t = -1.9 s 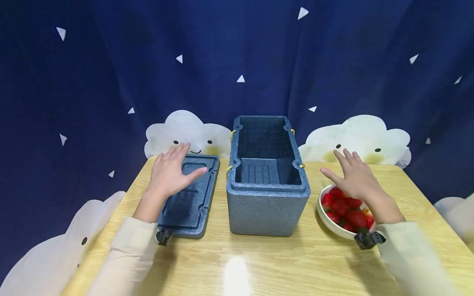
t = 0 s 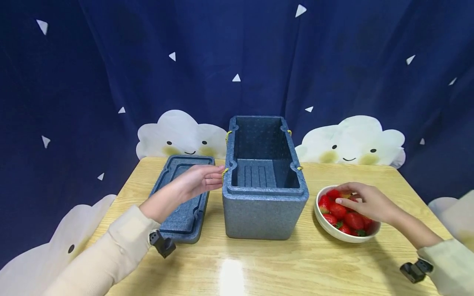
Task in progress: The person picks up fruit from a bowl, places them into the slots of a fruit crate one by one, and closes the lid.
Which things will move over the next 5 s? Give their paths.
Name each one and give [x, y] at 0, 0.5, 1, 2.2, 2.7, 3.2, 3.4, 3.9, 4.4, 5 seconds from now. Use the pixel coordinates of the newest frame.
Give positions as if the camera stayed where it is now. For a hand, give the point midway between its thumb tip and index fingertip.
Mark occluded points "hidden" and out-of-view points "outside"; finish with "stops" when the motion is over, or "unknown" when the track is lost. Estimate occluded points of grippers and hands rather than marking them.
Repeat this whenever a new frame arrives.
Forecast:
red cherry with stem: hidden hidden hidden [351, 206] [346, 195] [339, 181] [335, 175] [325, 160] [313, 149] [293, 135]
right hand: [338, 197] [339, 208] [351, 217] [351, 209] [347, 195] [341, 181] [337, 175] [328, 158] [317, 147] [297, 133]

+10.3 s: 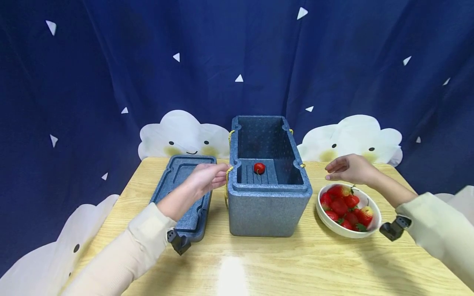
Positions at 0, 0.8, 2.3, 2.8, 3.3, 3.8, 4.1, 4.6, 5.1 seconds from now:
red cherry with stem: [339, 206] [339, 206] [339, 205] [337, 195] [332, 183] [327, 170] [323, 164] [321, 154] [314, 146]
right hand: [328, 176] [342, 209] [341, 207] [339, 193] [336, 182] [331, 169] [327, 163] [325, 153] [319, 145]

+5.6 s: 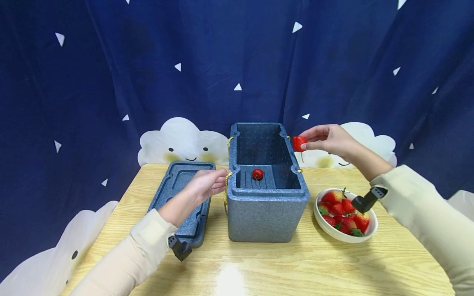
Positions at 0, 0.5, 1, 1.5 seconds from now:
red cherry with stem: [299, 144] [286, 139] [277, 132] [264, 127]
right hand: [304, 143] [291, 137] [281, 131] [268, 125]

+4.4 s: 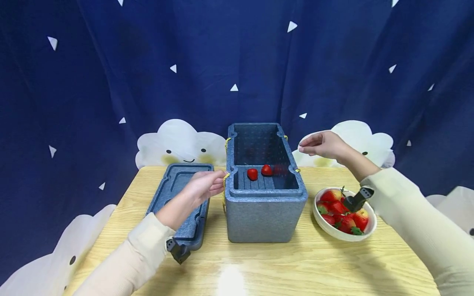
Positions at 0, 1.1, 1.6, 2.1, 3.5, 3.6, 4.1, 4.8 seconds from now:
red strawberry with yellow top: [332, 197] [332, 197] [332, 197] [331, 200] [335, 192] [335, 188] [334, 178] [319, 163]
right hand: [301, 149] [332, 194] [332, 200] [335, 199] [336, 190] [336, 187] [336, 175] [322, 160]

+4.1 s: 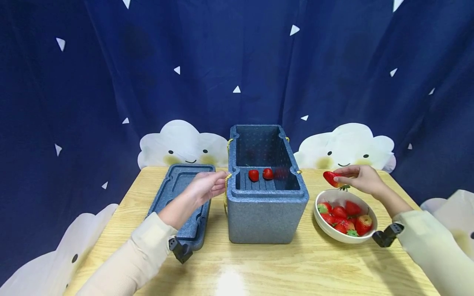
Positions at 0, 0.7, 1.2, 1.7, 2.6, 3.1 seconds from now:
red strawberry with yellow top: [335, 179] [321, 164] [313, 154] [306, 145] [301, 135] [289, 130]
right hand: [337, 177] [323, 161] [316, 150] [310, 141] [305, 131] [292, 126]

